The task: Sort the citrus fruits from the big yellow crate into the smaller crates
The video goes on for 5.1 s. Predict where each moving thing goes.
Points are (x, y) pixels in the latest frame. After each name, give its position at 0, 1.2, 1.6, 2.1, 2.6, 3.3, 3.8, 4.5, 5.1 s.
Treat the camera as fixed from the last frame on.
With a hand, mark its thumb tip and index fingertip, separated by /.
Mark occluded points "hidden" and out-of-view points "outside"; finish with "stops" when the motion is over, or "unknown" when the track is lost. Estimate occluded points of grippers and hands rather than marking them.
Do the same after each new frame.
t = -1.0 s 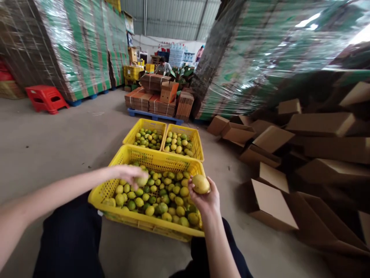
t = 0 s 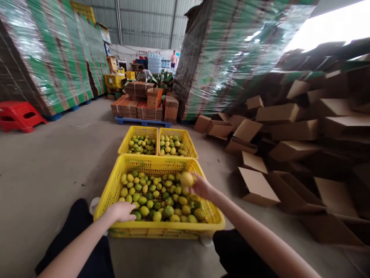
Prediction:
left hand: (135, 218)/(135, 211) (137, 217)/(137, 210) (132, 220)/(133, 213) (134, 219)/(135, 210) (159, 227)/(162, 216) (153, 227)/(153, 217) (145, 232)/(151, 213) (154, 178)/(155, 172) (161, 194)/(155, 172)
right hand: (189, 178)/(184, 182) (192, 202)/(192, 197) (178, 178)/(184, 178) (177, 194)/(180, 191) (160, 218)/(156, 217) (157, 199)/(159, 196) (154, 189)/(156, 186) (179, 173)/(171, 179) (175, 196)/(178, 181)

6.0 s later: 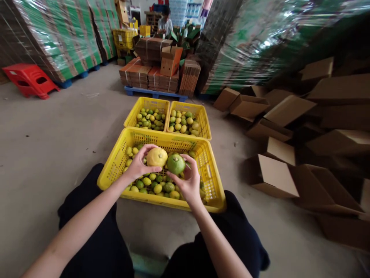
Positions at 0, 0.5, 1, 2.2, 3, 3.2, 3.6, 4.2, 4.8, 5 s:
large yellow lemon: (157, 158) (157, 155) (159, 163) (184, 168) (178, 166) (176, 168) (175, 163) (178, 167) (174, 171) (175, 168)
round green citrus: (176, 164) (177, 161) (174, 165) (164, 164) (161, 156) (159, 159) (152, 157) (154, 158) (149, 162) (152, 164)
left hand: (162, 169)/(158, 149) (151, 150)/(159, 149) (156, 154)/(159, 155) (166, 176)/(166, 157) (159, 156)/(159, 151) (156, 152)/(162, 155) (150, 150)/(157, 153) (150, 151)/(156, 150) (148, 156)/(155, 157) (149, 158)/(159, 159)
right hand: (167, 173)/(180, 158) (180, 165)/(180, 156) (175, 161)/(175, 154) (182, 182)/(176, 158) (174, 167)/(179, 157) (181, 159)/(173, 161) (183, 163)/(178, 158) (186, 159)/(181, 159) (179, 162)/(170, 162) (180, 162)/(170, 162)

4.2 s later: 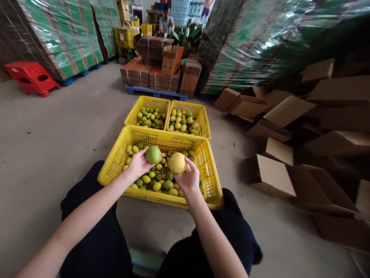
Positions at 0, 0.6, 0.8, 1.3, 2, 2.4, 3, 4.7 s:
large yellow lemon: (177, 163) (173, 168) (174, 164) (175, 159) (177, 165) (204, 171) (194, 173) hidden
round green citrus: (153, 154) (149, 159) (152, 160) (158, 157) (155, 161) (141, 226) hidden hidden
left hand: (149, 148)/(156, 146) (148, 153)/(155, 153) (149, 155)/(158, 156) (161, 158)/(156, 148) (152, 146)/(163, 153) (151, 232)/(146, 225) (132, 146)/(133, 147) (138, 181)/(138, 177)
right hand: (185, 156)/(180, 155) (178, 159)/(169, 159) (179, 159)/(169, 159) (176, 159)/(180, 151) (185, 158)/(174, 159) (209, 162)/(201, 159) (197, 163)/(190, 163) (174, 225)/(169, 216)

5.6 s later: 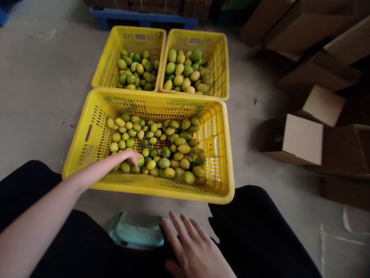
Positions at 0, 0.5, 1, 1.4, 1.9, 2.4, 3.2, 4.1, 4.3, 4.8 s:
oval yellow-green lemon: (138, 161) (92, 153) (51, 140) (104, 152) (124, 161) (121, 159) (112, 158) (121, 161) (110, 165) (110, 143)
large bumpy green citrus: (164, 163) (164, 163) (160, 158) (175, 147) (170, 150) (168, 153) (165, 161) (155, 162) (158, 166) (179, 148)
left hand: (145, 165)/(144, 158) (83, 134)/(107, 159) (41, 123)/(75, 147) (113, 171)/(114, 137) (137, 179)/(125, 149) (130, 178)/(123, 141) (109, 182)/(125, 142) (133, 171)/(124, 142) (111, 163)/(121, 154) (96, 134)/(115, 127)
right hand: (165, 251)/(165, 218) (162, 163)/(164, 158) (152, 153)/(156, 156) (157, 187)/(170, 139) (170, 176)/(158, 155) (167, 173)/(155, 160) (135, 196)/(169, 158) (133, 173)/(144, 160) (146, 169)/(140, 166) (180, 143)/(167, 144)

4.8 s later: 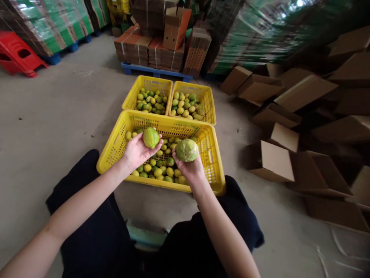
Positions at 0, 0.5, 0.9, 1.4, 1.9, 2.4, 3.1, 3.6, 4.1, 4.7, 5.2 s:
oval yellow-green lemon: (151, 137) (154, 145) (159, 145) (162, 142) (161, 139) (156, 151) (150, 142) (154, 140) (156, 134) (165, 139) (157, 149)
large bumpy green citrus: (187, 151) (180, 155) (179, 155) (182, 146) (181, 145) (173, 156) (179, 150) (179, 148) (194, 143) (186, 147) (173, 157)
left hand: (146, 131)/(155, 129) (152, 133)/(163, 144) (157, 135)/(164, 145) (166, 156)/(162, 130) (159, 143)/(161, 132) (160, 140)/(159, 144) (146, 136)/(155, 134) (148, 135)/(162, 138) (161, 143)/(149, 122) (158, 142)/(157, 129) (164, 147)/(159, 145)
right hand: (191, 140)/(183, 142) (186, 141)/(174, 150) (184, 141)/(173, 150) (173, 153)/(191, 138) (183, 147)/(184, 138) (175, 150)/(174, 148) (183, 144)/(174, 143) (186, 142)/(173, 144) (184, 147)/(198, 138) (181, 160)/(196, 141) (162, 166)/(176, 146)

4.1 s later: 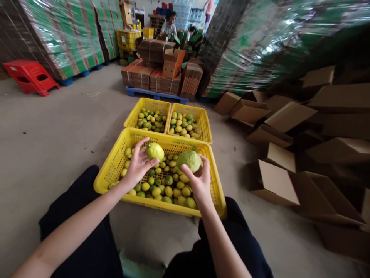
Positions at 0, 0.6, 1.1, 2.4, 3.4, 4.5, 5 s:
oval yellow-green lemon: (154, 152) (162, 156) (154, 166) (159, 164) (154, 159) (150, 220) hidden
large bumpy green citrus: (189, 161) (181, 165) (169, 175) (177, 168) (184, 169) (194, 171) (183, 171)
left hand: (159, 161)/(148, 140) (156, 159)/(155, 147) (162, 164)/(156, 163) (154, 156)/(162, 164) (152, 151)/(161, 150) (166, 227)/(163, 219) (148, 184)/(143, 182)
right hand: (180, 165)/(193, 157) (177, 178)/(190, 160) (159, 184)/(173, 163) (182, 160)/(168, 165) (191, 160)/(182, 155) (200, 160)/(196, 159) (187, 162)/(185, 163)

